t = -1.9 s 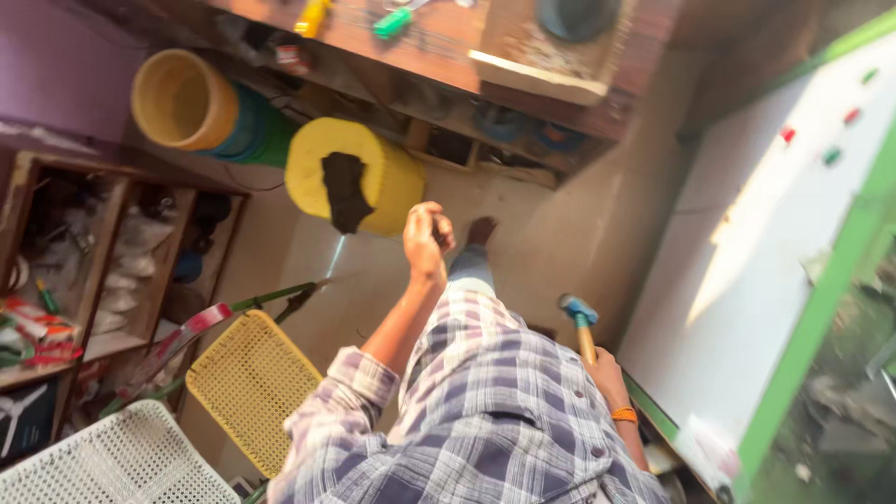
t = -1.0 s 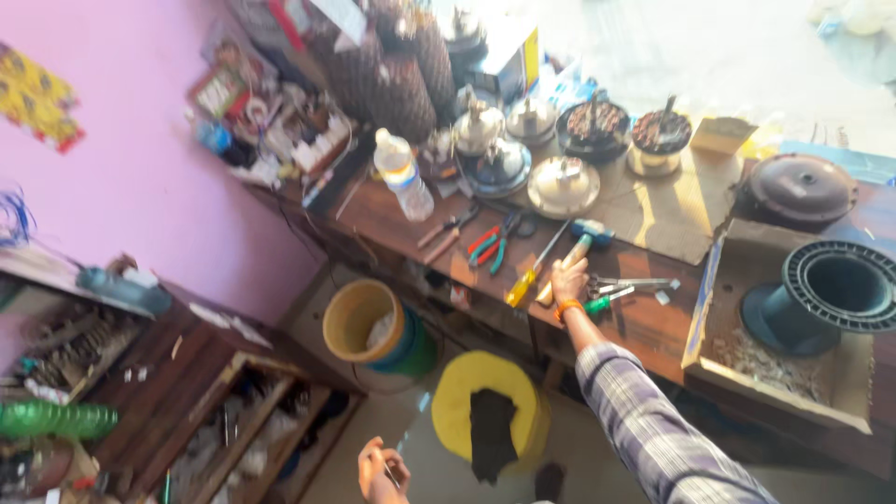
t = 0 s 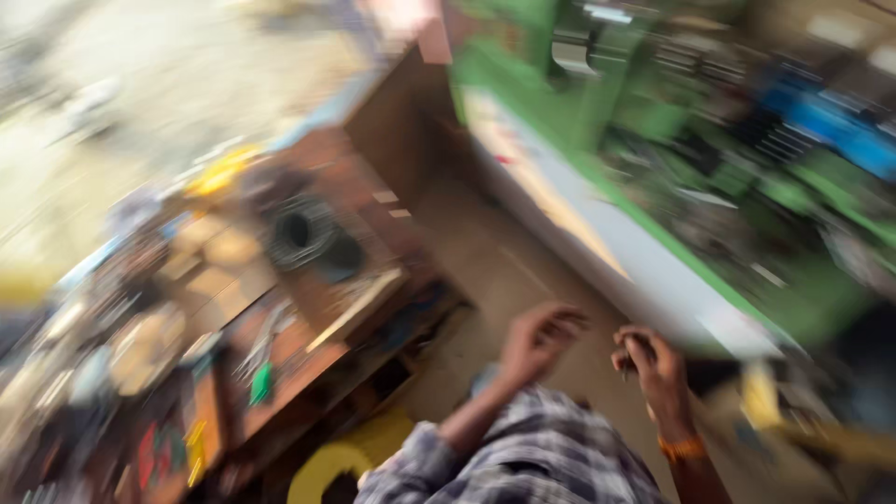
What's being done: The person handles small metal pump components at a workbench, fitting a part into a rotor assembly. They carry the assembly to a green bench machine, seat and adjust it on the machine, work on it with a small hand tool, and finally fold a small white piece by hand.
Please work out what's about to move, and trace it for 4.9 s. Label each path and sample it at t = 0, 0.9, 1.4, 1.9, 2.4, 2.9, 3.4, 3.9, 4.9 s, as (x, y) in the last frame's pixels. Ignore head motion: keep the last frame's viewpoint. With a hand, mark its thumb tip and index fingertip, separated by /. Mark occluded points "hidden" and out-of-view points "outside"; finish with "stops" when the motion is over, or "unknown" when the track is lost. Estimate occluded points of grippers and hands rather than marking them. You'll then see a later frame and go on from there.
small dark metal part: (634, 353) (689, 389) (704, 391) (688, 296) (674, 291) (676, 297) (684, 294) hidden hidden
round metal rotor assembly: hidden (719, 218) (719, 218) (718, 221) (693, 247) (689, 250) (685, 255) (682, 248) (666, 259)
left hand: (565, 335)/(570, 317) (590, 101)/(612, 79) (645, 198)/(674, 187) (706, 222)/(754, 191) (680, 248)/(719, 228) (677, 250)/(714, 225) (673, 256)/(711, 233) (689, 254)/(711, 228) (664, 268)/(704, 259)
right hand: (628, 342)/(622, 333) (682, 367)/(683, 363) (715, 374)/(709, 370) (712, 283)/(704, 283) (695, 277)/(693, 275) (690, 281)/(682, 279) (696, 274)/(686, 278) (680, 275)/(669, 279) (703, 309)/(697, 309)

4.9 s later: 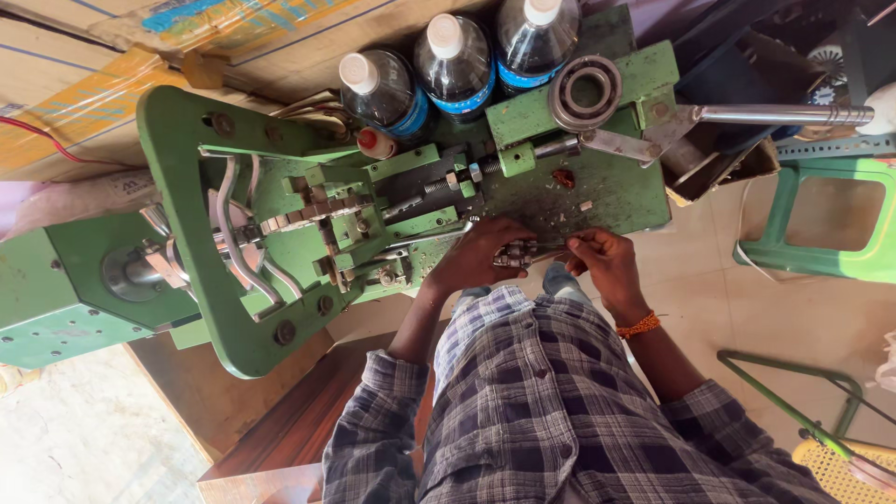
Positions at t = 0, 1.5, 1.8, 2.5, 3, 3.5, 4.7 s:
round metal rotor assembly: (512, 252) (523, 230) (522, 232) (527, 228) (519, 222) (519, 209) (499, 241)
L-shaped hex key: (552, 251) (553, 210) (531, 201) stops
left hand: (524, 279)/(533, 235) (533, 253)/(520, 207) (531, 247)/(530, 222) (536, 237)/(524, 213) (527, 235)/(502, 194) (495, 209)/(499, 215) (489, 258)/(485, 243)
right hand: (575, 241)/(571, 240) (586, 202)/(581, 183) (585, 209)/(580, 201) (541, 239)/(530, 223) (533, 226)/(529, 208) (543, 186)/(538, 173) (545, 221)/(545, 212)

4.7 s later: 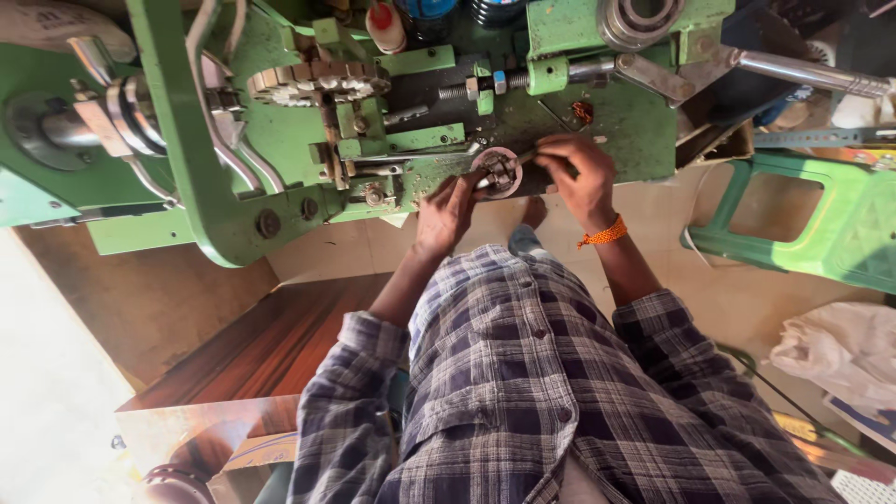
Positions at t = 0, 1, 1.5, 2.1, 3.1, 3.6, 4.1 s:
small white piece: (599, 139) (599, 139) (599, 139) (599, 139) (599, 139) (598, 177) (602, 196)
left hand: (482, 190)/(481, 172) (524, 184)/(506, 144) (508, 185)/(504, 155) (505, 187)/(501, 158) (502, 208)/(493, 194) (527, 206)/(543, 186) (549, 191)/(554, 178)
right hand: (549, 155)/(552, 145) (532, 168)/(526, 165) (513, 158)/(508, 151) (507, 161)/(504, 154) (590, 156)/(599, 138) (595, 180)/(599, 175) (599, 200)/(595, 191)

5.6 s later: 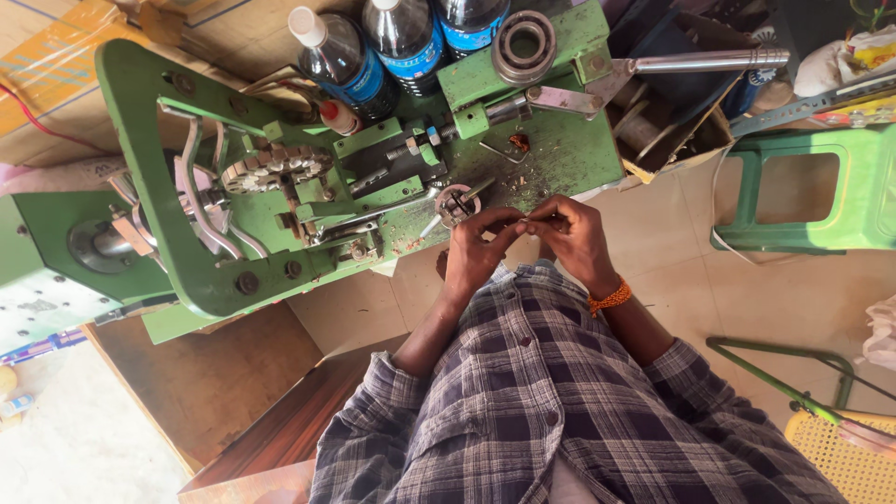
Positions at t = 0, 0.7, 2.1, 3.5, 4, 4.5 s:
left hand: (521, 227)/(520, 215) (502, 230)/(504, 220) (506, 233)/(503, 225) (476, 239)/(473, 218) (450, 228)/(470, 201) (448, 234)/(463, 207)
right hand: (529, 225)/(533, 219) (517, 228)/(511, 220) (520, 232)/(517, 223) (516, 252)/(523, 256) unknown

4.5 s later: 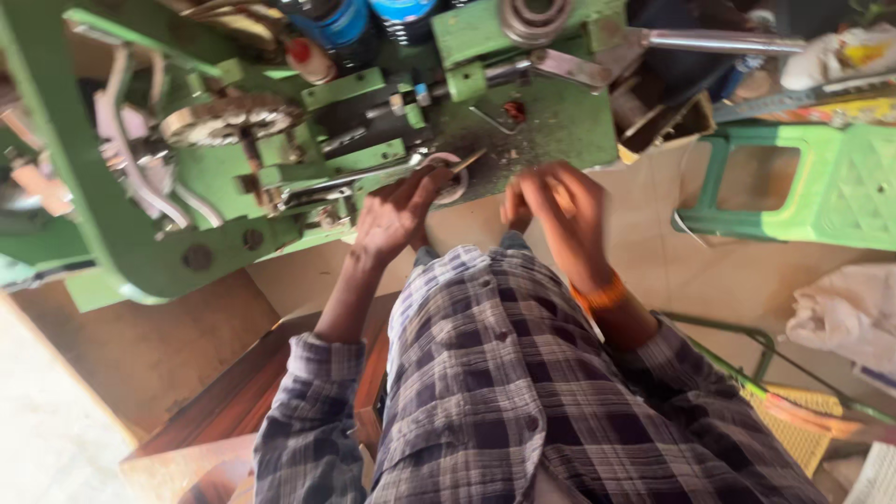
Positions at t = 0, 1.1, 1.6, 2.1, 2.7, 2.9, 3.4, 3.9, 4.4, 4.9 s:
right hand: (533, 192)/(531, 206) (489, 152)/(484, 152) (453, 170)/(458, 167) (462, 173)/(460, 170) (480, 170)/(477, 169) (454, 168)/(455, 173) (468, 171)/(467, 168) (452, 167)/(453, 166) (461, 171)/(451, 154) (496, 159)/(489, 152)

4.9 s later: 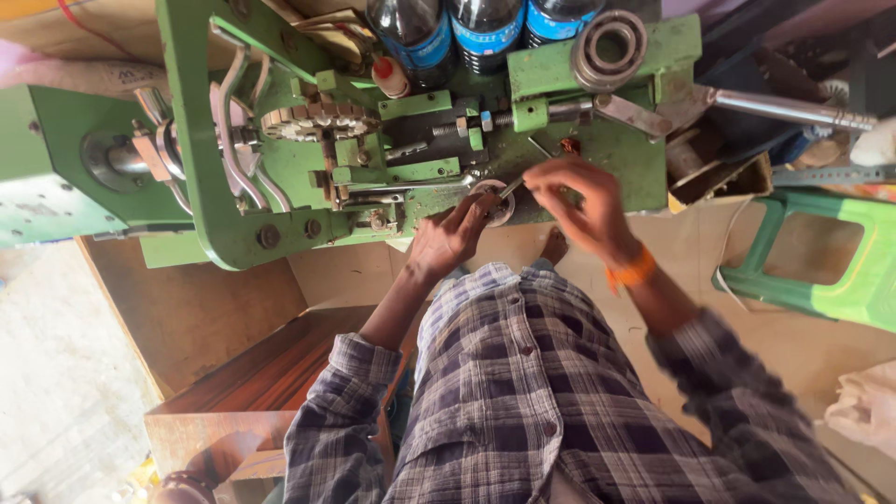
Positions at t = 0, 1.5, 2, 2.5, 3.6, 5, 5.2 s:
L-shaped hex key: (540, 148) (540, 148) (540, 148) (540, 148) (554, 232) (525, 218) (523, 214)
left hand: (482, 215)/(492, 197) (491, 212)/(490, 188) (493, 210)/(492, 187) (495, 211)/(495, 187) (520, 196)/(506, 167) (510, 206)/(488, 180) (487, 222)/(486, 194)
right hand: (542, 192)/(537, 185) (528, 210)/(529, 203) (510, 206)/(518, 204) (513, 205)/(522, 200) (536, 233)/(544, 224) (516, 227)/(528, 228) (515, 227)/(526, 229)

